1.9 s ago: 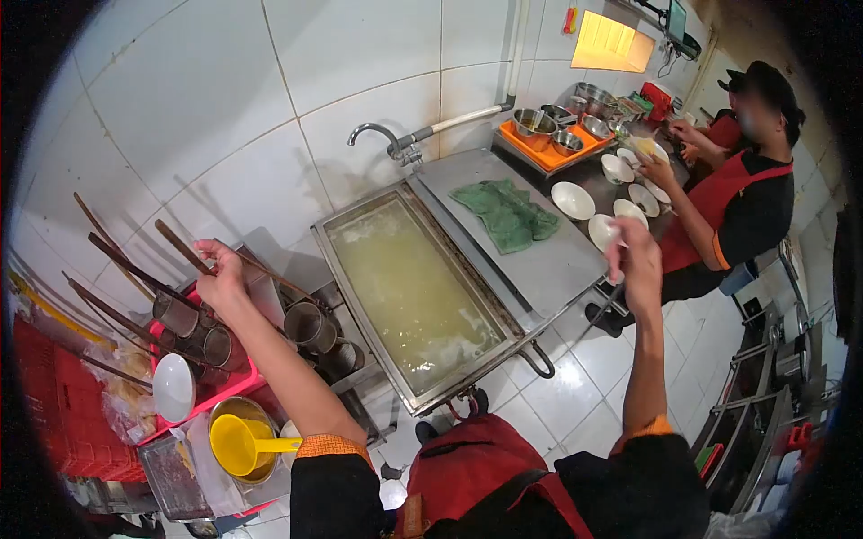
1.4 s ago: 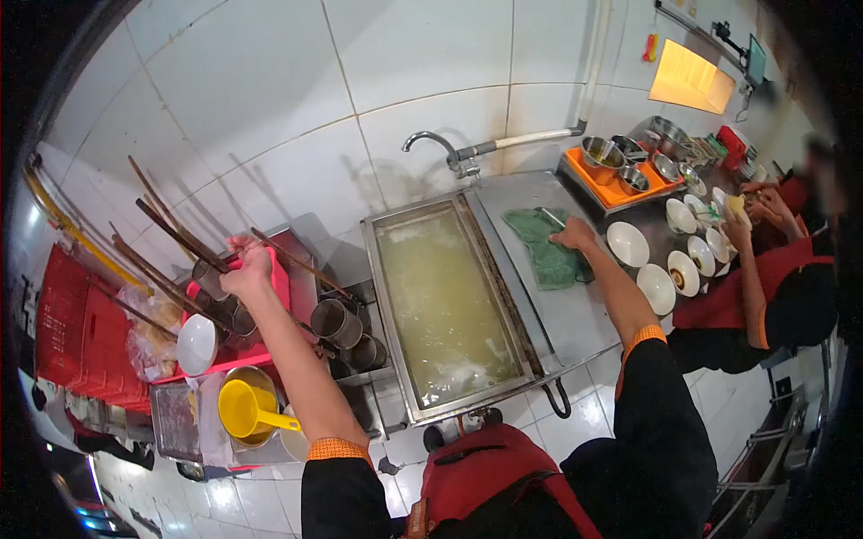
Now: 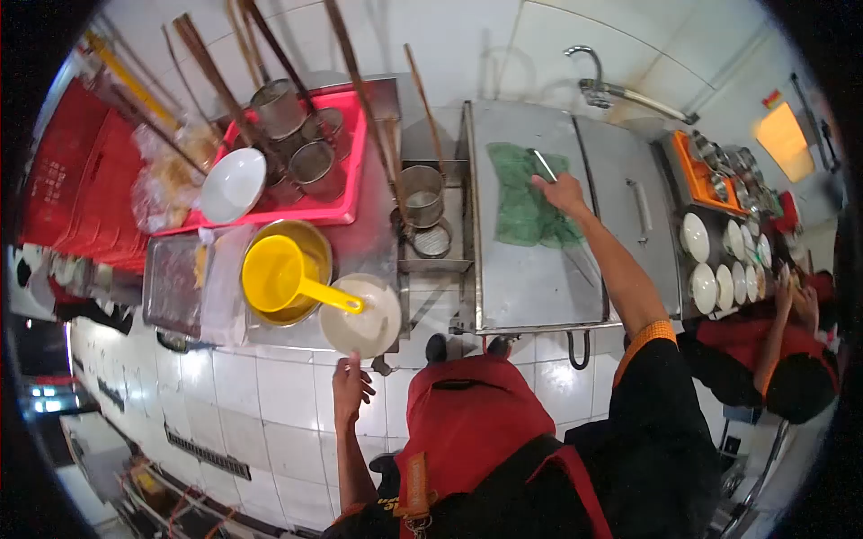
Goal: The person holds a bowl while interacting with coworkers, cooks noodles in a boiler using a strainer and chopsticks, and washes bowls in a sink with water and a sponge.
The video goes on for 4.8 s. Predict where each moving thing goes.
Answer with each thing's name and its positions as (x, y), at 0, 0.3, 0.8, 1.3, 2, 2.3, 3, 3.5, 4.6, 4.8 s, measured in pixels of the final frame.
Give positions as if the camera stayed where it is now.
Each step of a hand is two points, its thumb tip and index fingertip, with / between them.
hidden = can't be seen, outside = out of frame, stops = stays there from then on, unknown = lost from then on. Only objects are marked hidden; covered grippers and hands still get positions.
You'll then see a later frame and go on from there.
metal chopsticks: (556, 189) (595, 183) (715, 323) hidden hidden hidden hidden hidden hidden hidden
white bowl: (360, 315) (370, 317) (383, 328) (429, 370) (533, 380) (631, 437) (706, 475) (716, 490) outside outside
left hand: (354, 354)/(362, 364) (349, 334)/(344, 332) (358, 350)/(349, 337) (402, 388)/(394, 376) (485, 372)/(469, 368) (600, 420)/(588, 404) (688, 452)/(686, 445) (708, 471)/(703, 469) (664, 535)/(656, 536) outside
right hand: (539, 180)/(552, 184) (597, 188)/(594, 193) (716, 260)/(705, 272) (461, 231)/(470, 226) (603, 317)/(606, 300) (649, 440)/(637, 434) (699, 478)/(692, 471) (704, 492)/(698, 487) outside outside

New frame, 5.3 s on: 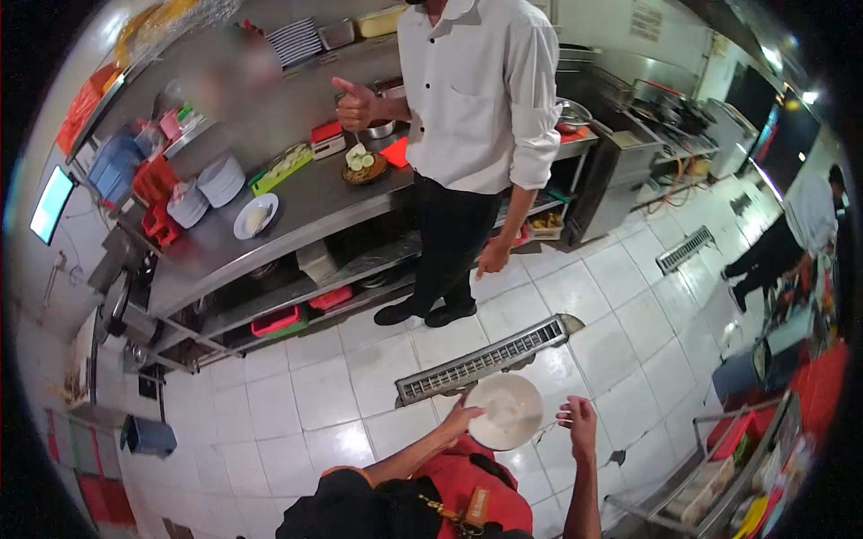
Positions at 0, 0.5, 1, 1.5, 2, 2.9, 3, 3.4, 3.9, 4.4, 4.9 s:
white bowl: (503, 411) (641, 322) (676, 257) (713, 211) (721, 177) (750, 160) (751, 161) (761, 165) (776, 171) (789, 182) (800, 188)
left hand: (484, 409)/(483, 396) (628, 316)/(623, 310) (675, 254)/(666, 252) (712, 206)/(705, 206) (721, 174)/(716, 174) (749, 156)/(748, 160) (750, 157)/(749, 160) (760, 161)/(758, 163) (775, 169)/(774, 170) (788, 180)/(787, 181) (800, 186)/(799, 188)
right hand: (574, 401)/(568, 401) (644, 450)/(636, 459) (709, 304)/(704, 310) (741, 313)/(738, 318) (748, 230)/(746, 233) (751, 222)/(749, 224) (761, 202)/(759, 204) (771, 194)/(770, 195) (783, 210)/(782, 210) (807, 201)/(807, 202) (818, 219)/(817, 220)

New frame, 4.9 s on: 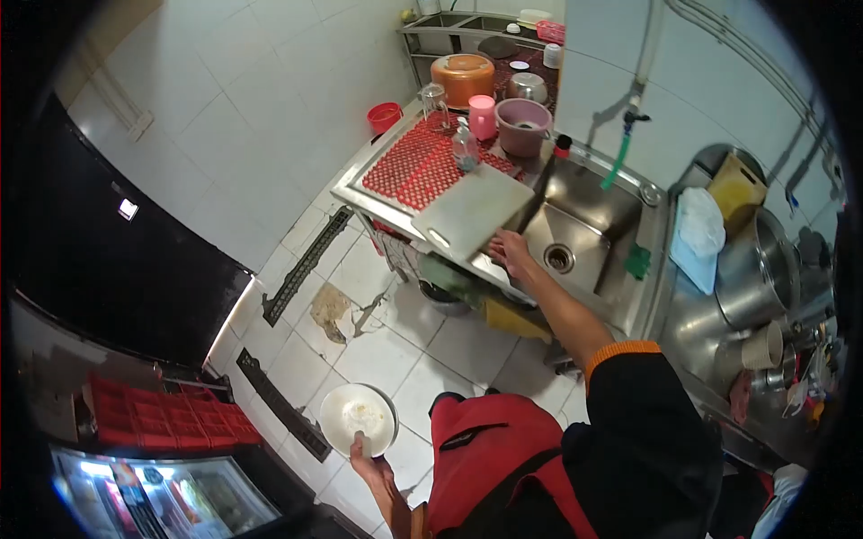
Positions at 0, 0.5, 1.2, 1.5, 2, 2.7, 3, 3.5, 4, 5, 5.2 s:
white bowl: (357, 420) (322, 254) (318, 222) (333, 207) (514, 199) (562, 282) (559, 267) (551, 282) (574, 219) (567, 245) (562, 232)
white bowl: hidden (329, 264) (321, 232) hidden hidden hidden hidden hidden (549, 281) stops
white cutting board: (472, 212) (449, 200) (386, 185) stops
left hand: (358, 437)/(358, 428) (311, 260)/(317, 259) (306, 224)/(315, 225) (323, 210)/(330, 211) (493, 200)/(497, 197) (546, 275)/(544, 277) (546, 267)/(544, 265) (540, 275)/(539, 275) (570, 205)/(573, 211) (569, 243)/(572, 229) (562, 238)/(569, 216)
right hand: (498, 230)/(498, 238) (456, 210)/(466, 210) (412, 181)/(417, 185) (514, 115)/(525, 115) (622, 109)/(633, 111) (633, 127)/(646, 136) (587, 255)/(592, 257) (572, 277)/(578, 271) (556, 231)/(569, 227) (522, 111)/(519, 109) (511, 130)/(510, 127)

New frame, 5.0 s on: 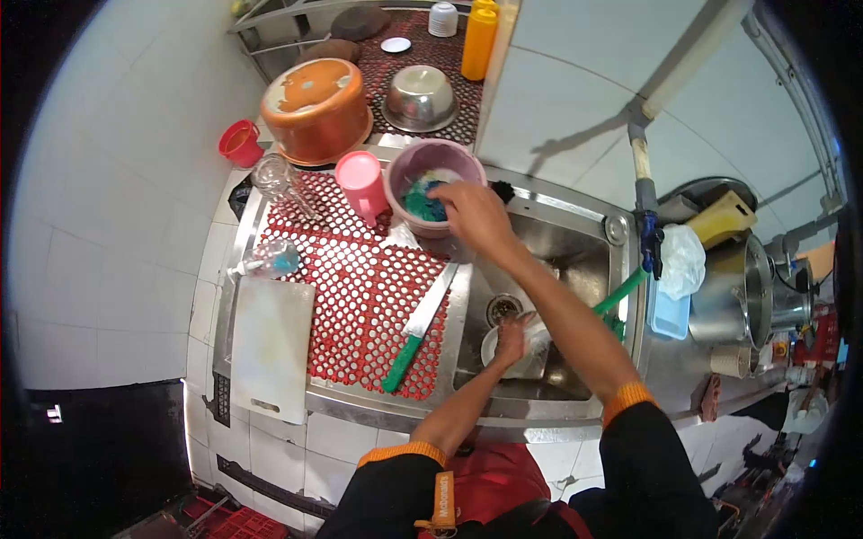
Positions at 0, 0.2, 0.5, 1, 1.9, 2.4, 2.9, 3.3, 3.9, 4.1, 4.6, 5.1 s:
white bowl: (526, 337) (522, 338) (507, 333) (508, 348) (521, 349) (520, 343) (531, 326) (533, 326) (533, 324) (533, 319) (532, 313) (534, 320)
green and blue scrub sponge: (427, 199) (417, 200) (451, 163) (502, 354) (516, 360) (520, 357) (519, 324) (551, 322) (533, 335) (540, 314) (537, 354) (528, 353)
left hand: (527, 332)/(528, 312) (521, 342)/(526, 313) (499, 343)/(497, 315) (493, 326)/(505, 332) (507, 322)/(509, 332) (504, 317)/(509, 333) (513, 340)/(512, 337) (517, 331)/(520, 311) (520, 317)/(527, 312) (519, 318)/(524, 314) (524, 317)/(517, 314) (529, 306)/(520, 319)
right hand: (447, 209)/(439, 200) (419, 201)/(415, 191) (444, 165)/(454, 147) (505, 360)/(506, 341) (519, 353)/(520, 337) (521, 355)/(520, 340) (533, 345)/(526, 338) (540, 337)/(547, 330) (537, 336)/(537, 326) (556, 319)/(553, 309) (560, 326)/(544, 321) (524, 331)/(528, 311)

